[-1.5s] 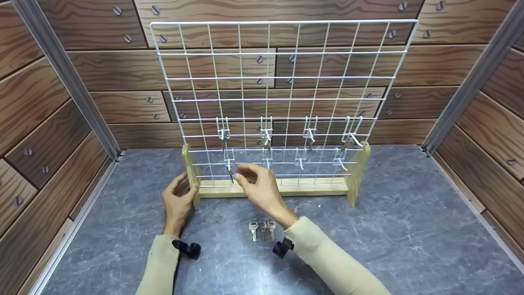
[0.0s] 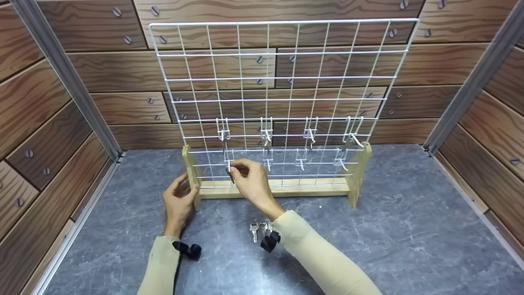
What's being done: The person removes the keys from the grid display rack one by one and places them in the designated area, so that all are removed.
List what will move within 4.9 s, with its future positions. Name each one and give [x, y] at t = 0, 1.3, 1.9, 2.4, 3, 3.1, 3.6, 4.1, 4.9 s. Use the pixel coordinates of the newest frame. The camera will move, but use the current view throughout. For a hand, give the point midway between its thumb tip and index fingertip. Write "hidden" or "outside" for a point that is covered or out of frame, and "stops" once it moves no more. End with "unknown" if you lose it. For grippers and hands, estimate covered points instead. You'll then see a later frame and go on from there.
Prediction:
silver key with ring: [231, 175] [230, 177] [231, 180] [233, 183] [237, 187] [238, 188] [242, 191] [252, 195] [266, 200]
right hand: [240, 171] [240, 173] [242, 175] [243, 178] [248, 180] [248, 181] [252, 185] [262, 188] [276, 193]

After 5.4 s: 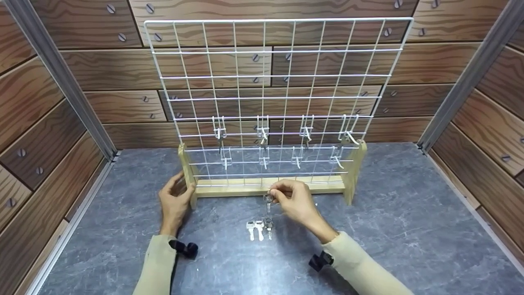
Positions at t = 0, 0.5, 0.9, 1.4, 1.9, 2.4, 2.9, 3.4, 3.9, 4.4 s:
silver key with ring: [269, 202] [274, 208] [276, 213] [277, 219] [277, 221] [278, 225] stops
right hand: [278, 194] [283, 201] [286, 205] [286, 211] [287, 214] stops

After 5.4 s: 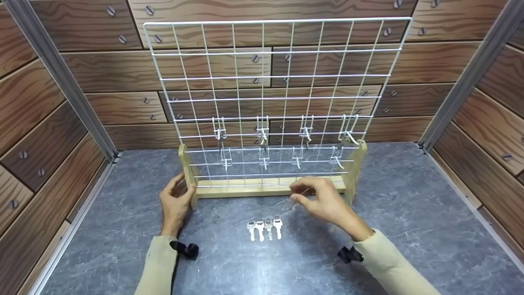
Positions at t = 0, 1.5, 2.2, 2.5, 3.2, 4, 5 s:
silver key with ring: [341, 141] [341, 141] [341, 141] [341, 141] [341, 141] [342, 142] [351, 146]
right hand: [297, 196] [347, 165] [361, 148] [360, 141] [354, 137] [355, 138] [360, 142]

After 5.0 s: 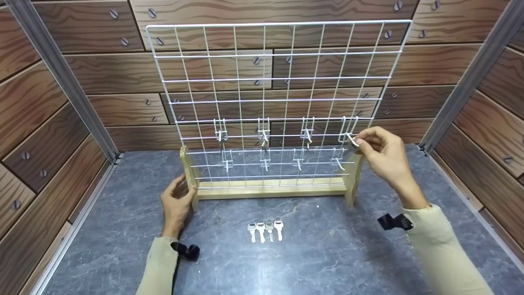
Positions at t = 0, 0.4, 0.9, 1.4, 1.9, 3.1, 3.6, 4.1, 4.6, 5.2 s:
silver key with ring: [352, 147] [355, 150] [357, 152] [357, 155] [361, 158] [327, 181] [318, 186] [313, 188] [303, 193] [299, 199]
right hand: [360, 144] [362, 146] [367, 148] [369, 151] [371, 153] [334, 174] [322, 179] [318, 182] [313, 188] [307, 196]

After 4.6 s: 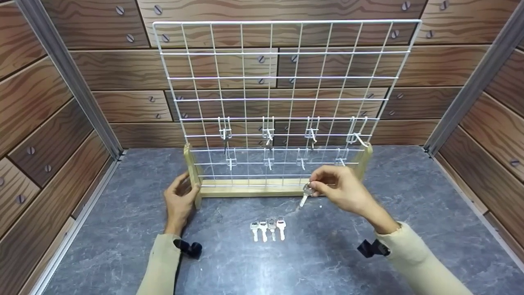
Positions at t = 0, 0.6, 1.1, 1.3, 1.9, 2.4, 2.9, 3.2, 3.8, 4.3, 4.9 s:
silver key with ring: [306, 193] [302, 199] [298, 207] [296, 209] [291, 220] [292, 224] stops
right hand: [316, 189] [310, 196] [304, 200] [302, 203] [299, 212] [298, 217] [297, 218] [297, 218] [296, 218] [297, 213] [304, 198]

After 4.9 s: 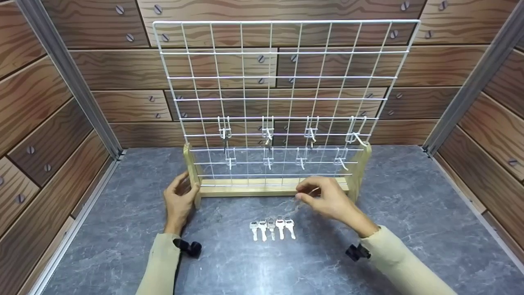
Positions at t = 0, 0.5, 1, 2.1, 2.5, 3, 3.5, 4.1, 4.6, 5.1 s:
right hand: [303, 197] [310, 187] [317, 177] [324, 158] [324, 153] [323, 148] stops

